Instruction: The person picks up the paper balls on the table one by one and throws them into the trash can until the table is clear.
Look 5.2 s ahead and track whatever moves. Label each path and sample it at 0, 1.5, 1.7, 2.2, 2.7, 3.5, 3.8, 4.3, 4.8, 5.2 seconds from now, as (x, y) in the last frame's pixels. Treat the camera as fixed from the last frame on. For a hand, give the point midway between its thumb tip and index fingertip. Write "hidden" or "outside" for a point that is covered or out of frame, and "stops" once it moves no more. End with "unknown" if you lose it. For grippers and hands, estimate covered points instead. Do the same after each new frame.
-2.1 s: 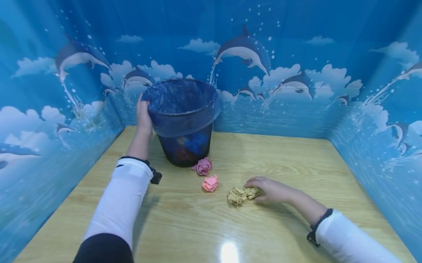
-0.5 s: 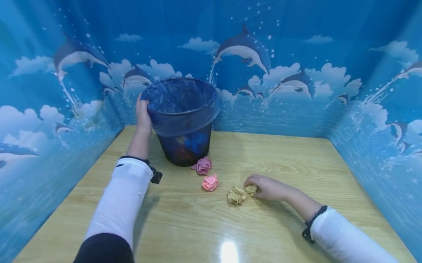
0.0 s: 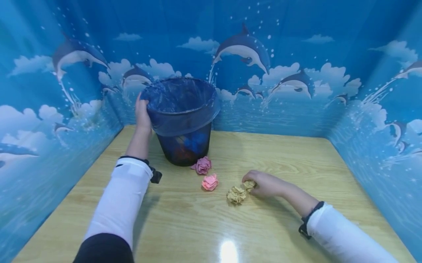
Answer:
yellow crumpled paper ball: (249, 186) (240, 126) (235, 118) (223, 103) (207, 92) (195, 95) (195, 98) (187, 144) stops
right hand: (247, 187) (235, 127) (230, 119) (217, 103) (200, 92) (188, 94) (188, 93) (192, 91) (203, 93) (213, 100)

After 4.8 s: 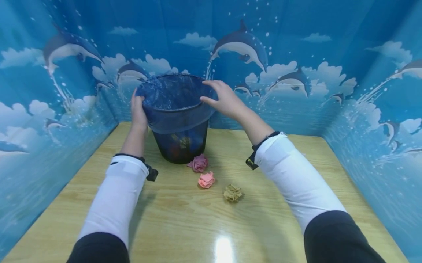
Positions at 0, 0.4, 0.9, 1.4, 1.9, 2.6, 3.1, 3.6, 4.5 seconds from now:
right hand: (200, 90) (210, 97) (219, 109) (229, 127) (231, 144) (230, 178) (227, 193) (227, 198) (227, 198)

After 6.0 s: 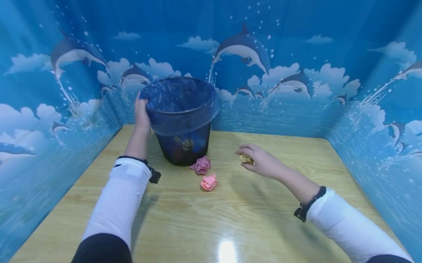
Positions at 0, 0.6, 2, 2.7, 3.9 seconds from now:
yellow crumpled paper ball: (246, 159) (243, 126) (203, 87) (190, 92) hidden
right hand: (237, 159) (235, 128) (193, 86) (181, 90) (183, 89)

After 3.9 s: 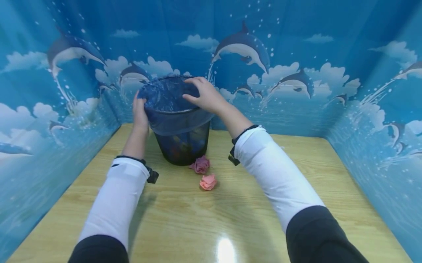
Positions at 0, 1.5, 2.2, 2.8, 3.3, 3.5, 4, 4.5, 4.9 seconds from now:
right hand: (182, 88) (202, 111) (208, 149) (205, 177) (204, 186) (204, 186) (204, 187) (201, 188) (200, 188)

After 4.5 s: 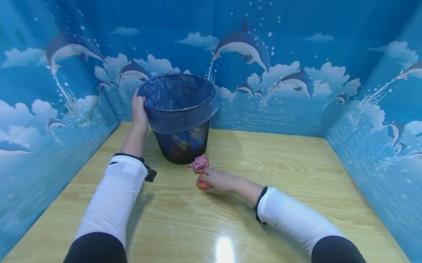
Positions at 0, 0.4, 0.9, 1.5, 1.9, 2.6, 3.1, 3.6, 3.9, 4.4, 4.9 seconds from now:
coral pink crumpled paper ball: (204, 184) (203, 184) (204, 184) (206, 175) (211, 166) (216, 153) (217, 142) (214, 122) (203, 110) (195, 91) (188, 88)
right hand: (200, 187) (199, 187) (200, 185) (202, 176) (206, 167) (210, 155) (211, 144) (205, 126) (194, 112) (185, 92) (180, 87)

